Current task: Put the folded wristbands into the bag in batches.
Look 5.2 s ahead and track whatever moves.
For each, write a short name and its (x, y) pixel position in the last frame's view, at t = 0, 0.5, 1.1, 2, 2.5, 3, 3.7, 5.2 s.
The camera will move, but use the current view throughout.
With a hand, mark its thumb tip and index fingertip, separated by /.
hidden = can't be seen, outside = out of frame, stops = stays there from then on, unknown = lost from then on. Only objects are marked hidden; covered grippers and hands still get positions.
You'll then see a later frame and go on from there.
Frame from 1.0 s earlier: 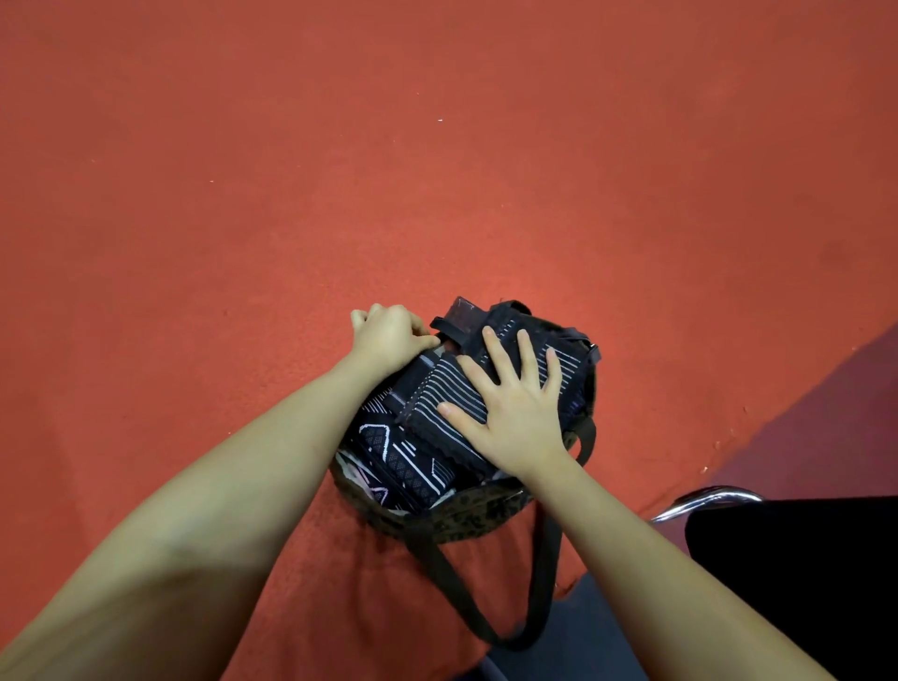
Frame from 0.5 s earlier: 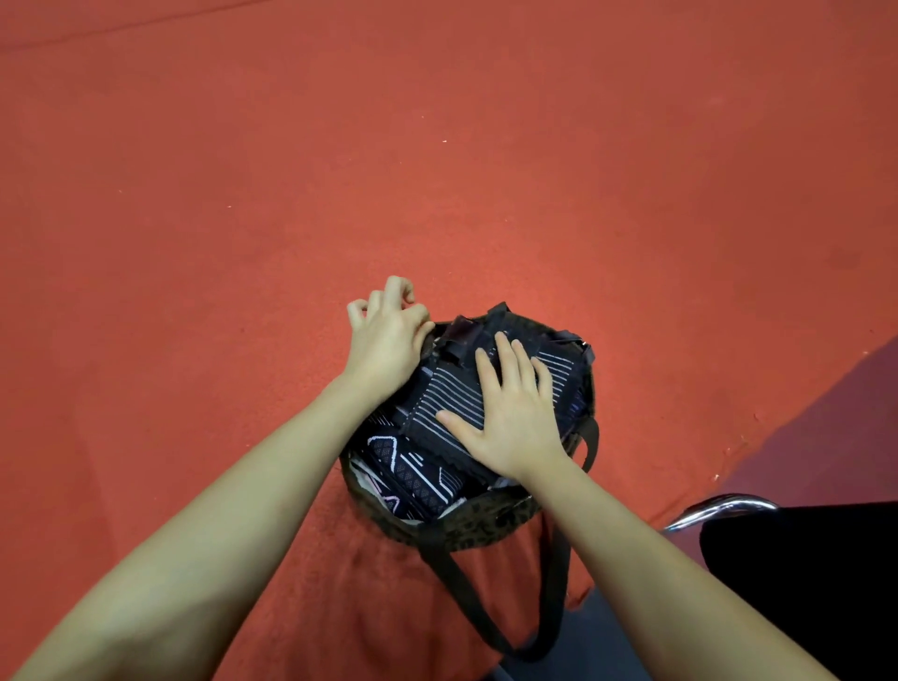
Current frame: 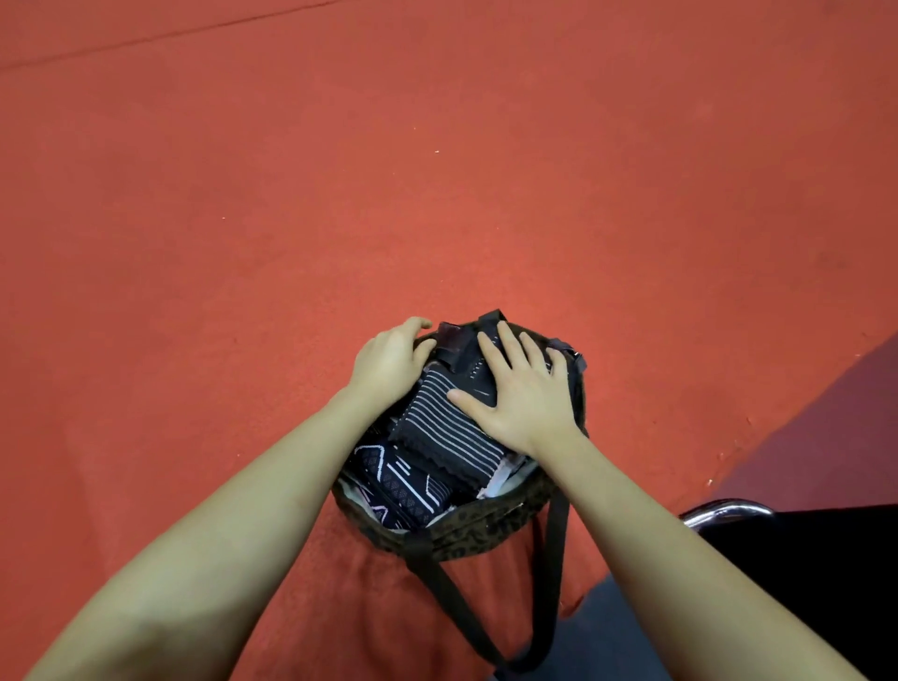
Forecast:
leopard-print tote bag: (463, 442) (464, 441) (468, 442) (463, 443) (458, 447) (453, 452) (448, 434) (413, 601)
folded black wristbands with white stripes: (474, 402) (476, 407) (480, 396) (469, 380) (472, 350) (481, 342) outside outside
left hand: (431, 333)/(427, 324) (431, 328)/(431, 331) (480, 330)/(447, 317) (464, 372)/(443, 317) (339, 455)/(304, 458) (294, 429)/(290, 456) (372, 359)/(355, 346) (445, 450)/(433, 436)
right hand: (455, 390)/(482, 327) (461, 384)/(486, 337) (581, 393)/(588, 390) (529, 369)/(544, 344) (387, 446)/(432, 431) (405, 452)/(416, 395) (493, 480)/(483, 435) (481, 593)/(504, 579)

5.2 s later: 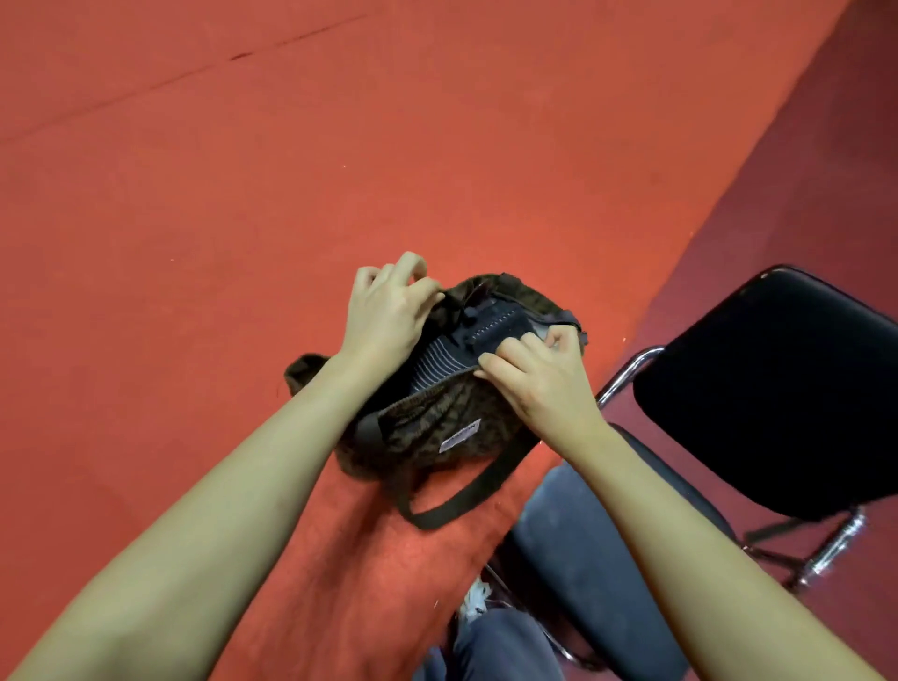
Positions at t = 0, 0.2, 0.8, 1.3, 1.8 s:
leopard-print tote bag: (446, 390) (484, 426) (737, 456) (773, 469) (744, 471)
left hand: (436, 290)/(425, 297) (502, 322)/(488, 325) (769, 386)/(752, 388) (776, 430)/(763, 433) (760, 434)/(740, 435)
right hand: (484, 346)/(496, 353) (523, 383)/(534, 386) (786, 436)/(779, 447) (786, 467)/(776, 484) (768, 452)/(763, 465)

